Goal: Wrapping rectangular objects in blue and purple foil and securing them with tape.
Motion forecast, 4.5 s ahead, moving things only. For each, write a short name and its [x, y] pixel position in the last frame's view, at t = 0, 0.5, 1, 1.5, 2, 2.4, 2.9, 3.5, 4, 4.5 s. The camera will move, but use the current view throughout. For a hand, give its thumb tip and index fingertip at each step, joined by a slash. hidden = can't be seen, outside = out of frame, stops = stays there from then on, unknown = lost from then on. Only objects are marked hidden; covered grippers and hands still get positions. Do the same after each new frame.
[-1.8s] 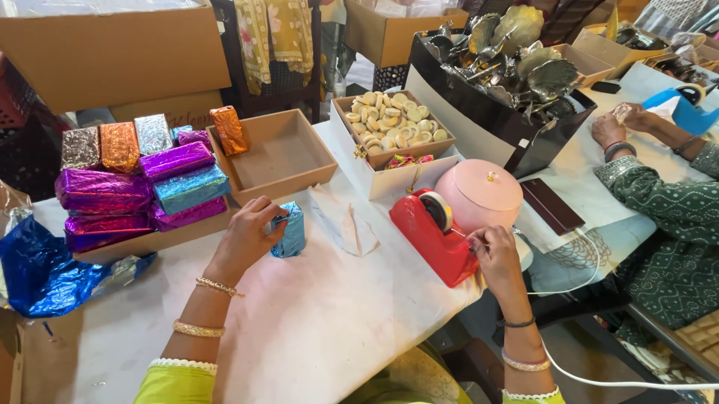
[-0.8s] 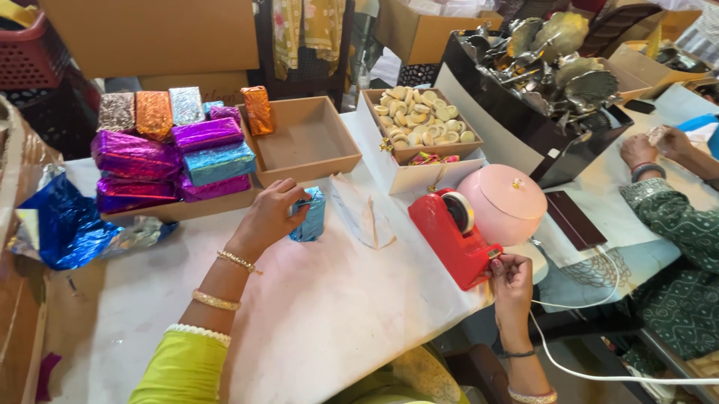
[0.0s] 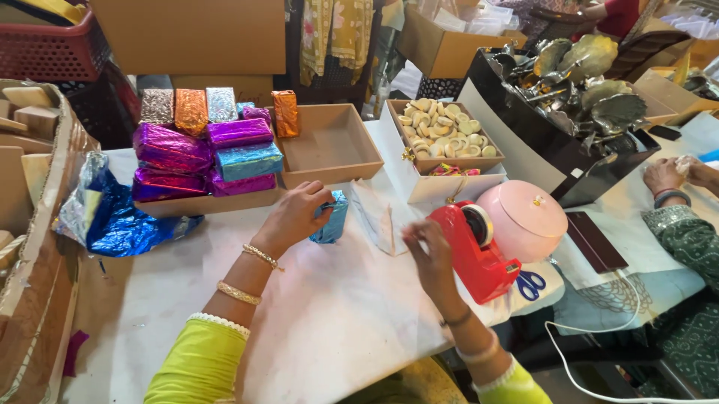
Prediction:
right hand: [406, 235]/[410, 232] [337, 193]/[343, 192] [335, 199]/[344, 193] [335, 203]/[340, 191] [339, 203]/[341, 193] [343, 202]/[345, 193] [352, 191]/[357, 186] [336, 194]/[337, 184] [340, 198]/[338, 185] [337, 198]/[344, 188]

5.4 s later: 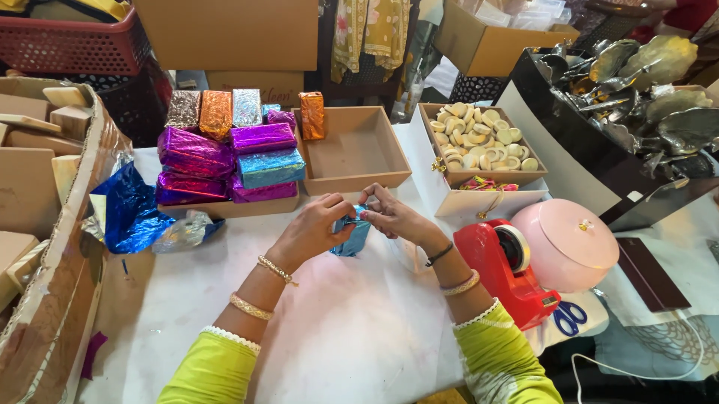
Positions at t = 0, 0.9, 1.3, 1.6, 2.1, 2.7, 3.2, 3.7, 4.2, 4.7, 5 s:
left hand: [352, 227]/[352, 216] [343, 216]/[345, 187] [342, 215]/[346, 197] [343, 215]/[347, 197] [340, 214]/[345, 199] [341, 213]/[345, 198] [340, 212]/[344, 198] [339, 211]/[343, 197] [339, 210]/[339, 196] [345, 217]/[340, 183] [333, 212]/[327, 186]
right hand: [362, 213]/[362, 204] [363, 215]/[353, 201] [358, 218]/[348, 210] [350, 227]/[339, 207] [350, 227]/[339, 213] [349, 227]/[338, 213] [348, 228]/[338, 211] [349, 228]/[338, 210] [348, 231]/[339, 207] [352, 224]/[347, 212] [359, 230]/[353, 207]

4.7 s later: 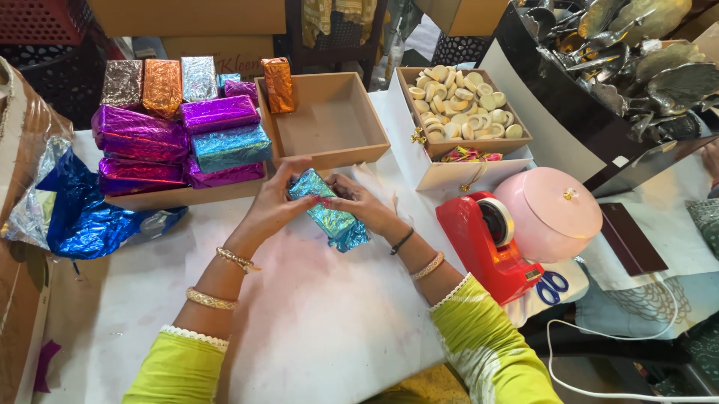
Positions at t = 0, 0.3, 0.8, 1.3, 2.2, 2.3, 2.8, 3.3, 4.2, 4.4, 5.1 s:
left hand: [317, 196]/[309, 159] [303, 192]/[296, 163] [322, 223]/[322, 197] [341, 219]/[335, 194] [335, 212]/[333, 185] [332, 211]/[331, 182] [329, 211]/[331, 183] [326, 206]/[332, 184] stops
right hand: [325, 203]/[320, 190] [333, 210]/[326, 184] [343, 187]/[350, 157] [341, 185]/[351, 159] [340, 189]/[347, 161] [339, 189]/[345, 161] [336, 192]/[340, 167] [340, 185]/[342, 168] stops

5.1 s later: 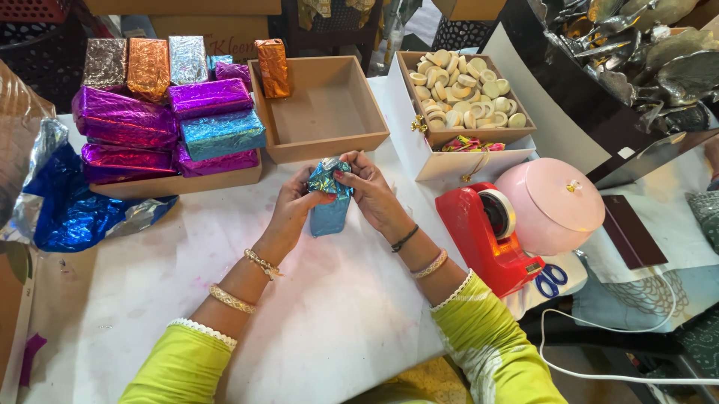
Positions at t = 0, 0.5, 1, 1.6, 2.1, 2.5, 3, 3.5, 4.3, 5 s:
light blue foil-wrapped block: [330, 198] [329, 197] [331, 197] [330, 196] [330, 195] [331, 197] [330, 197] [333, 195] [322, 207] [325, 256]
left hand: [328, 193]/[332, 174] [327, 194]/[331, 174] [329, 194]/[332, 173] [327, 191]/[331, 173] [326, 190]/[331, 173] [326, 194]/[332, 168] [330, 198]/[332, 168] [331, 199]/[334, 166] [326, 193]/[328, 163] [319, 243]/[366, 222]
right hand: [340, 175]/[343, 160] [339, 174]/[342, 160] [340, 174]/[342, 160] [341, 172]/[342, 158] [340, 170]/[342, 158] [340, 175]/[350, 158] [344, 174]/[359, 158] [387, 145]/[391, 136] [425, 186]/[435, 179] [542, 267]/[549, 261]

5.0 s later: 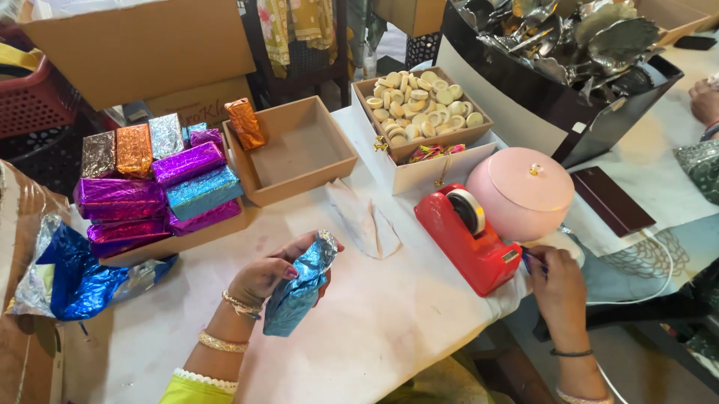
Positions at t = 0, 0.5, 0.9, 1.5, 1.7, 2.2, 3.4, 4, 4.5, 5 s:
light blue foil-wrapped block: [299, 285] [304, 294] [308, 295] [312, 290] [313, 288] [319, 286] [320, 285] [323, 288] stops
blue-handled scissors: [528, 260] [530, 257] [531, 267] [549, 288] [537, 282] [407, 306] [396, 309] [389, 303] stops
left hand: [288, 274]/[337, 246] [290, 288]/[343, 261] [304, 287]/[341, 256] [322, 287]/[348, 256] [324, 286]/[349, 254] [329, 283]/[350, 249] [331, 282]/[351, 246] [338, 285]/[354, 250] [338, 286]/[354, 252] [341, 291]/[357, 255]
right hand: [532, 258]/[537, 251] [532, 272]/[533, 253] [536, 282]/[538, 257] [546, 309]/[554, 281] [530, 316]/[539, 274] [406, 340]/[406, 294] [388, 341]/[389, 302] [384, 337]/[383, 302] [385, 335]/[387, 309] [383, 338]/[384, 308]

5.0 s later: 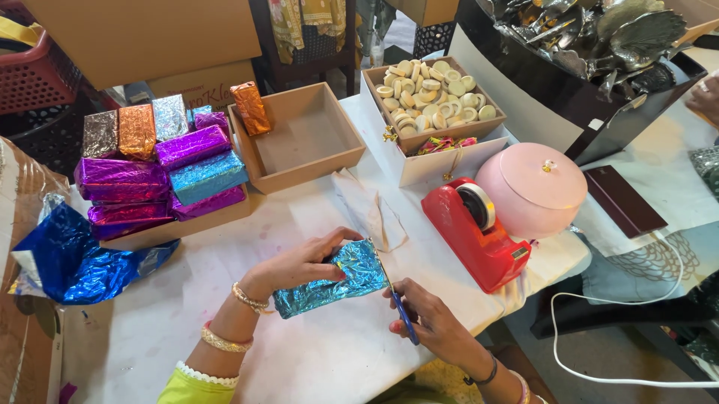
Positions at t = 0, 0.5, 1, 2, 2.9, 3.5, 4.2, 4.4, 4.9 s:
light blue foil-wrapped block: [330, 278] [330, 278] [330, 278] [323, 270] [318, 270] [316, 269] [309, 249] [309, 247] [307, 239]
blue-handled scissors: [394, 293] [392, 292] [395, 291] [438, 262] [538, 232] [530, 234] [529, 261] [528, 271] [530, 276]
left hand: [347, 278]/[364, 243] [346, 278]/[362, 243] [346, 277]/[361, 243] [339, 265]/[352, 234] [334, 262]/[344, 234] [330, 261]/[342, 234] [313, 238]/[322, 210] [310, 235]/[319, 209] [306, 227]/[311, 204]
right hand: [388, 327]/[390, 297] [389, 323]/[389, 294] [388, 322]/[387, 295] [423, 284]/[436, 257] [510, 249]/[541, 221] [520, 257]/[533, 230] [525, 277]/[527, 244] [515, 279]/[521, 245] [530, 280]/[525, 245]

